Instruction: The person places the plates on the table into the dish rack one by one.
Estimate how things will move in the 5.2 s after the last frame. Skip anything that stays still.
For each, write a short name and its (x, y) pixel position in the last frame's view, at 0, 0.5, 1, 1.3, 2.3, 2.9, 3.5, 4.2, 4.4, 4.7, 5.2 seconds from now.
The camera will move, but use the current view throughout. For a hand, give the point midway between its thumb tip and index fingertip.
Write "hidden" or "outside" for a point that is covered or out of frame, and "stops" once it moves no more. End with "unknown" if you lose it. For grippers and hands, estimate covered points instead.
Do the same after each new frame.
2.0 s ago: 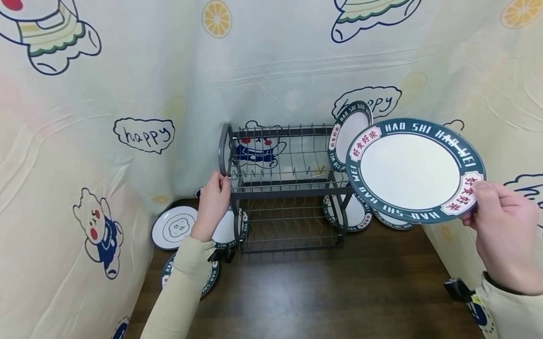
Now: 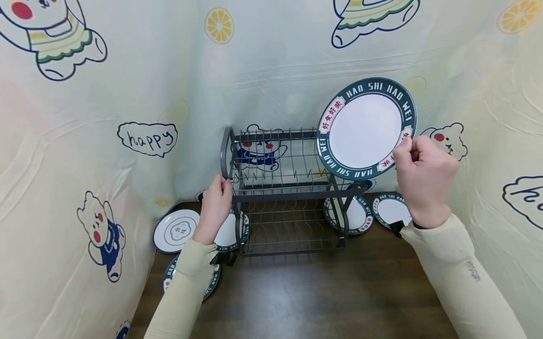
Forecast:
white plate with green lettered rim: (367, 129) (359, 127) (350, 132) (344, 136) (336, 136) stops
right hand: (401, 148) (386, 145) (371, 148) (364, 150) (349, 146) (347, 146) (350, 145) (364, 161) (370, 171) (383, 184) (390, 200)

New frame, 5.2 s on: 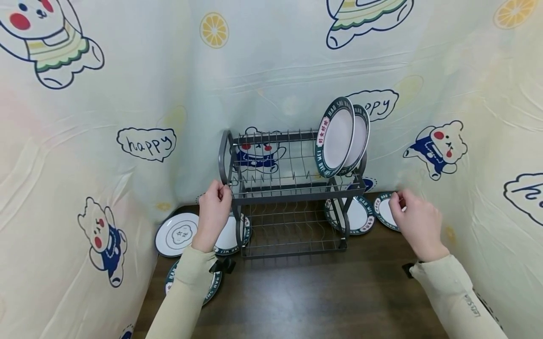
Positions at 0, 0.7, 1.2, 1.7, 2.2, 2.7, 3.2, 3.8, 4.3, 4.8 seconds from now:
right hand: (389, 200) (393, 217) (386, 226) (378, 234) (367, 239) (363, 238) (358, 237) (355, 238) stops

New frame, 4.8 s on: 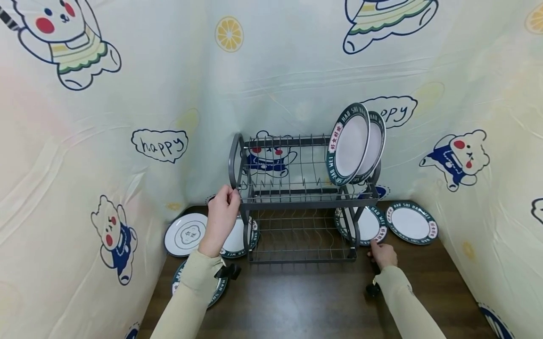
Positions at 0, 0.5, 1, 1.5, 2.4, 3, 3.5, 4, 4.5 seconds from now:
white plate with green lettered rim: (361, 224) (361, 225) (363, 225) (367, 226) (388, 230) (407, 230) (415, 228) (421, 225) (427, 221)
right hand: (365, 249) (365, 248) (368, 247) (373, 246) (398, 253) (417, 258) (428, 257) (437, 255) (448, 251)

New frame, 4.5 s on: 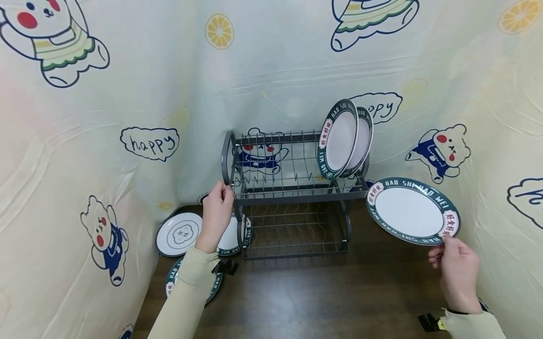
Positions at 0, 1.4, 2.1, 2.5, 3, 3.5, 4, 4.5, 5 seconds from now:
white plate with green lettered rim: (413, 212) (430, 195) (424, 175) (409, 161) (391, 141) (370, 130) (357, 121) (346, 120) (337, 129)
right hand: (433, 240) (467, 228) (468, 198) (454, 186) (435, 161) (408, 145) (392, 140) (377, 137) (357, 143)

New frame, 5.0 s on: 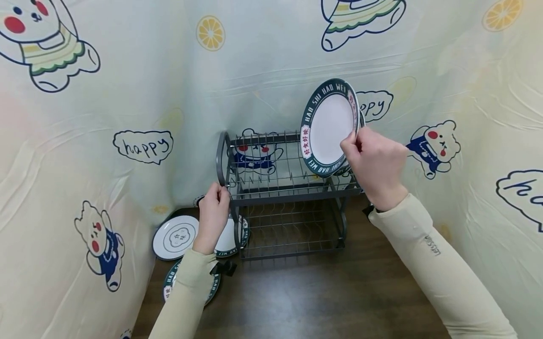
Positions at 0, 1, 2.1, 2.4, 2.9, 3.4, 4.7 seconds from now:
white plate with green lettered rim: (329, 127) (316, 136) (312, 138) (316, 138) stops
right hand: (349, 141) (328, 145) (319, 145) (320, 146) (324, 146) (327, 143) (362, 172)

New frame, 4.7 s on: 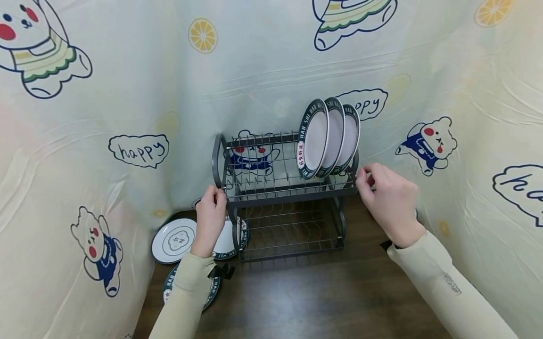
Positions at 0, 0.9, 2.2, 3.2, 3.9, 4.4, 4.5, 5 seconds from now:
right hand: (357, 171) (385, 190) (398, 210) (404, 227) (398, 232) (398, 235) (396, 237) (391, 237)

